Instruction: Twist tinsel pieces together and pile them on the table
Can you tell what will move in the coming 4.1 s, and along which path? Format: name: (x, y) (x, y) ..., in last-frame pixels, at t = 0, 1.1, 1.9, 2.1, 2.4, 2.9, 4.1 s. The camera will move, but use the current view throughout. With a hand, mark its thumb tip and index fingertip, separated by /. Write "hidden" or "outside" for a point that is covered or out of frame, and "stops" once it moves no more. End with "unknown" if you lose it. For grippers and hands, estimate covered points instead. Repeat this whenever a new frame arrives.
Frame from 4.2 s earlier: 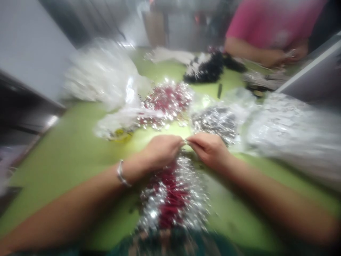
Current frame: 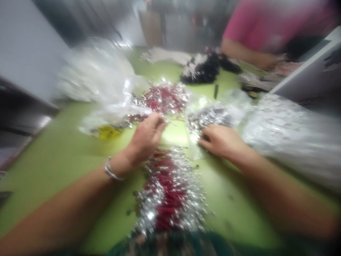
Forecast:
red tinsel piece with silver ends: (167, 122) (182, 142) hidden hidden hidden hidden hidden
red tinsel piece with silver ends: hidden hidden hidden hidden (166, 123) (167, 120) (177, 136)
left hand: (165, 125)/(164, 129) (182, 143)/(182, 147) (164, 131)/(168, 132) (158, 127)/(164, 125) (160, 127)/(163, 130) (162, 126)/(167, 127) (176, 137)/(177, 141)
right hand: (201, 140)/(207, 141) (188, 143)/(187, 146) (177, 122)/(180, 126) (176, 121)/(175, 123) (181, 127)/(182, 130) (187, 129)/(186, 131) (185, 137)/(182, 139)

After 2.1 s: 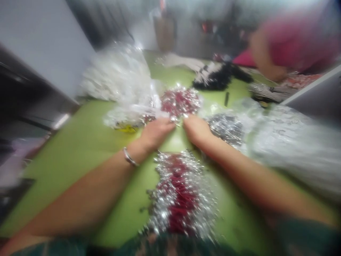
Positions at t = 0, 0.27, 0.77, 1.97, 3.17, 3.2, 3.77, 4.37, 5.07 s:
red tinsel piece with silver ends: hidden (177, 125) (178, 123) (188, 139) (190, 143) (190, 143) (189, 142) (191, 147) (188, 160)
left hand: (169, 129)/(174, 128) (171, 130)/(173, 132) (173, 128)/(177, 130) (188, 140)/(187, 144) (188, 142)/(185, 149) (188, 144)/(184, 150) (190, 142)/(186, 150) (184, 148)/(181, 152) (189, 159)/(181, 163)
right hand: (186, 125)/(184, 126) (192, 131)/(192, 133) (198, 134)/(197, 135) (197, 141)/(194, 143) (194, 144)/(193, 149) (193, 146)/(193, 151) (195, 143)/(195, 148) (191, 148)/(196, 156) (185, 121)/(186, 123)

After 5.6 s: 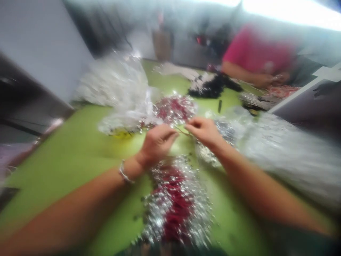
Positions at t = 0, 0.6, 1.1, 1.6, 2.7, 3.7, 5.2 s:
red tinsel piece with silver ends: (181, 130) (186, 146) hidden hidden hidden hidden hidden
red tinsel piece with silver ends: hidden (185, 133) (185, 133) (185, 133) (181, 130) (183, 135) (183, 143)
left hand: (178, 135)/(179, 136) (182, 147)/(192, 136) (168, 141)/(171, 143) (184, 146)/(181, 153) (176, 137)/(175, 145) (176, 128)/(177, 134) (180, 132)/(182, 137)
right hand: (185, 127)/(188, 130) (188, 145)/(189, 149) (209, 144)/(208, 147) (191, 149)/(189, 151) (188, 133)/(188, 136) (191, 137)/(193, 141) (181, 146)/(183, 153)

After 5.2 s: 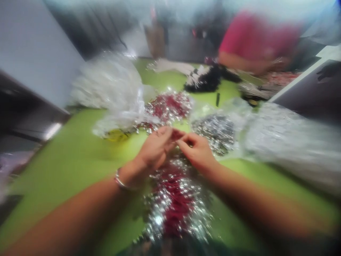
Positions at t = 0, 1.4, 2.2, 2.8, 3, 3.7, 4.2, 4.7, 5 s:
red tinsel piece with silver ends: (177, 140) (182, 142) (181, 151) hidden hidden hidden hidden hidden hidden
red tinsel piece with silver ends: hidden hidden hidden (174, 135) (175, 140) (182, 141) (183, 141) (183, 142) (181, 148)
left hand: (175, 129)/(178, 134) (185, 142)/(180, 152) (173, 151)/(171, 156) (175, 133)/(176, 140) (176, 138)/(172, 148) (183, 142)/(179, 154) (180, 142)/(178, 150) (177, 144)/(175, 151) (177, 147)/(174, 151)
right hand: (178, 143)/(181, 150) (184, 143)/(183, 146) (183, 151)/(184, 157) (194, 129)/(196, 132) (192, 131)/(194, 132) (186, 139)/(187, 138) (186, 140)/(187, 141) (186, 144)/(187, 147) (189, 139)/(190, 142)

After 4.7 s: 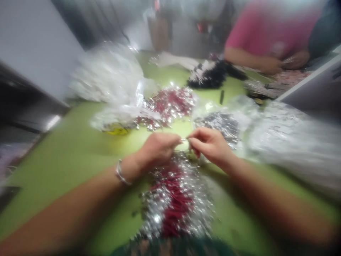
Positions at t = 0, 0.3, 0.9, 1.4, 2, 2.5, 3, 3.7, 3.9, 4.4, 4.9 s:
red tinsel piece with silver ends: hidden hidden hidden hidden hidden (167, 130) (163, 144) (173, 127) (181, 136) (183, 146) (182, 142)
left hand: (178, 142)/(176, 148) (177, 145)/(175, 149) (179, 138)/(175, 135) (181, 139)/(179, 150) (173, 139)/(174, 142) (165, 133)/(167, 136) (157, 137)/(157, 142) (173, 130)/(175, 128) (180, 137)/(181, 143) (175, 145)/(172, 151) (182, 142)/(182, 149)
right hand: (187, 142)/(189, 145) (191, 136)/(192, 140) (201, 136)/(204, 140) (188, 140)/(185, 143) (188, 149)/(188, 154) (202, 128)/(205, 134) (204, 132)/(204, 135) (191, 135)/(189, 137) (188, 136)/(186, 138) (188, 147)/(191, 151) (191, 134)/(194, 139)

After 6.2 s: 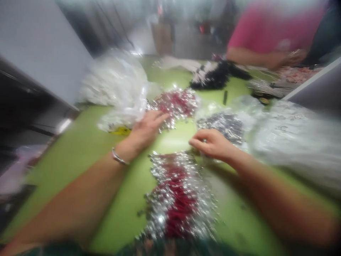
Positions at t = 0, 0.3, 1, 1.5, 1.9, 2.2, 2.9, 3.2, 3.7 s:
red tinsel piece with silver ends: hidden hidden hidden (170, 119) (154, 85) (171, 96) (190, 132) (191, 136) (189, 132)
left hand: (158, 123)/(169, 116) (164, 124)/(168, 127) (174, 130)/(181, 129) (172, 117)/(177, 120) (160, 80)/(160, 86) (174, 96)/(173, 105) (191, 134)/(189, 143) (194, 137)/(191, 144) (189, 134)/(186, 135)
right hand: (190, 142)/(195, 149) (201, 130)/(207, 138) (206, 136)/(205, 137) (208, 133)/(208, 136) (205, 138)/(204, 139) (205, 136)/(202, 137) (194, 134)/(193, 135) (190, 134)/(193, 138) (194, 131)/(192, 132)

